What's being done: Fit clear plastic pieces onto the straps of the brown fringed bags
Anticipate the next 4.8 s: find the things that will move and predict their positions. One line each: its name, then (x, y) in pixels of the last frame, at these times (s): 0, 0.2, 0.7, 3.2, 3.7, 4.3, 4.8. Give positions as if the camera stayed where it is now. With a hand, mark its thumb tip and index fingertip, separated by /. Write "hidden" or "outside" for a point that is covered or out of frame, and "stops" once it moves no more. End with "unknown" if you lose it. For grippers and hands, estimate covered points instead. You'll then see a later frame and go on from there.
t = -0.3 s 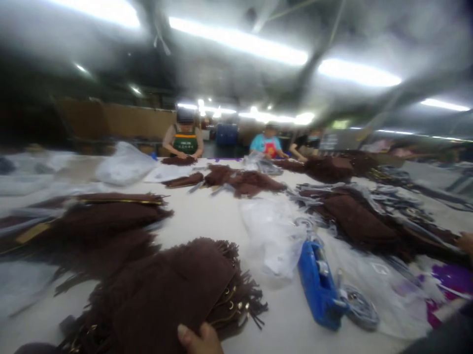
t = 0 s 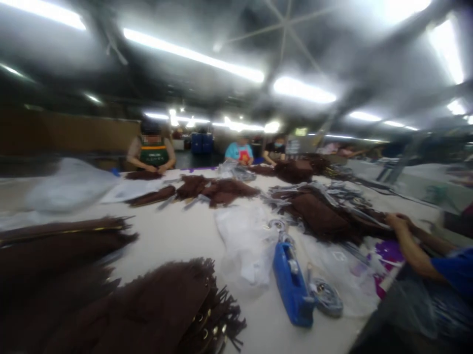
brown fringed bag: (159, 315) (149, 319) (120, 333) (129, 348) stops

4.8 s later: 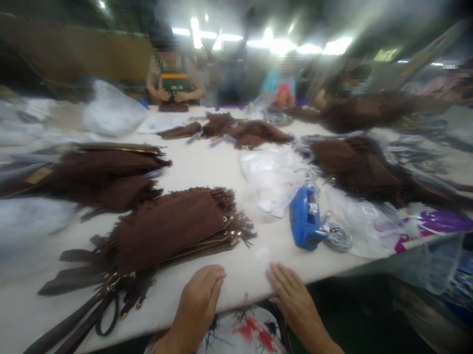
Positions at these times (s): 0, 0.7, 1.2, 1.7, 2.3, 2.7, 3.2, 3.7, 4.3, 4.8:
brown fringed bag: (171, 228) (171, 228) (171, 228) (171, 228) (171, 228) (165, 231) (161, 229) (161, 229) (163, 227) (170, 225)
small clear plastic sleeve: (263, 258) (230, 292) (199, 321) (174, 333) (123, 346) outside (135, 342) (135, 339) (142, 330) (152, 320)
left hand: (219, 283)/(226, 278) (216, 294)/(215, 297) (175, 306)/(168, 318) (135, 333)/(147, 339) outside outside (106, 347)/outside (106, 351)/outside (117, 330)/(112, 340) (124, 307)/(135, 312)
right hand: (279, 293)/(269, 275) (234, 287)/(233, 293) (185, 327)/(193, 330) (155, 333)/(166, 339) (127, 296)/(138, 287) (106, 301)/(117, 303) (101, 307)/(114, 306) (104, 304)/(114, 304) (108, 302)/(115, 302) (131, 300)/(137, 303)

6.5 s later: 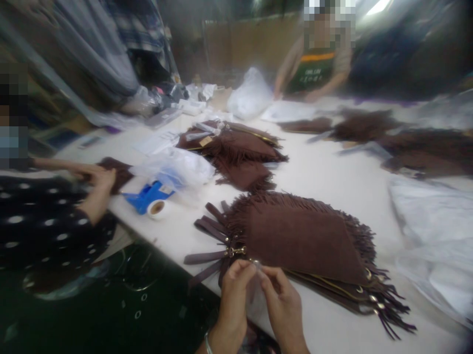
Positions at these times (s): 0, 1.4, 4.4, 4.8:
right hand: (262, 276)/(259, 273) (267, 284)/(256, 273) unknown

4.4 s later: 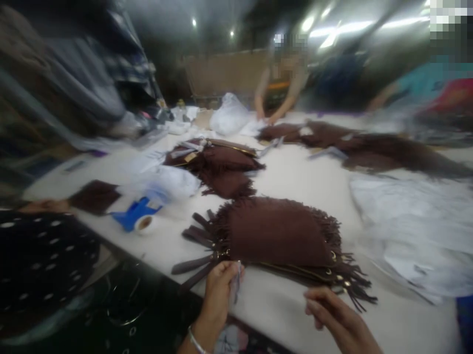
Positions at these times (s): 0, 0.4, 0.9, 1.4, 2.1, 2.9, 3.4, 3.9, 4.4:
small clear plastic sleeve: (236, 282) (236, 281) (238, 284) (239, 283) (242, 285) (242, 278) (244, 280) (251, 292) (252, 296)
left hand: (239, 262)/(241, 266) (239, 262)/(239, 267) (241, 265)/(239, 264) (236, 262)/(238, 266) (237, 264)/(238, 267) (238, 270)/(237, 268) (238, 271)/(239, 268) (241, 271)/(244, 273) (244, 273)/(247, 272)

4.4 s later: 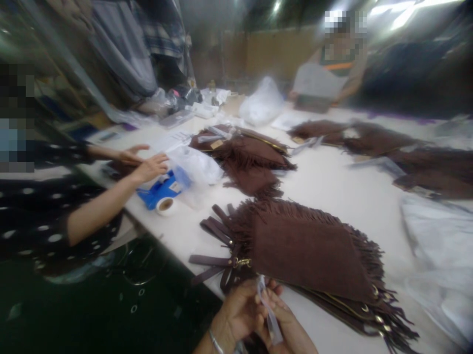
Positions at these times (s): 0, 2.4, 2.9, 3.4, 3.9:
small clear plastic sleeve: (270, 313) hidden (265, 290) stops
right hand: (266, 294)/(261, 294) outside outside outside outside

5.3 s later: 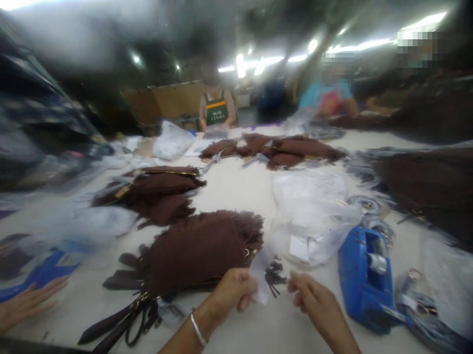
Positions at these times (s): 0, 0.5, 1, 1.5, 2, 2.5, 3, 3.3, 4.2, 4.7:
brown fringed bag: (196, 256) (196, 256) (196, 256) (196, 256) (196, 256) (196, 252) (188, 254) (186, 257) (185, 259) (188, 261)
long clear plastic sleeve: (262, 267) (227, 300) (148, 349) outside outside outside outside outside outside outside
left hand: (261, 281)/(258, 295) outside (145, 321)/(152, 331) outside outside (94, 345)/(91, 347) outside outside outside outside
right hand: (290, 274)/(286, 282) (225, 302)/(224, 301) outside outside (121, 338)/(132, 326) (111, 328)/(134, 314) outside outside outside outside

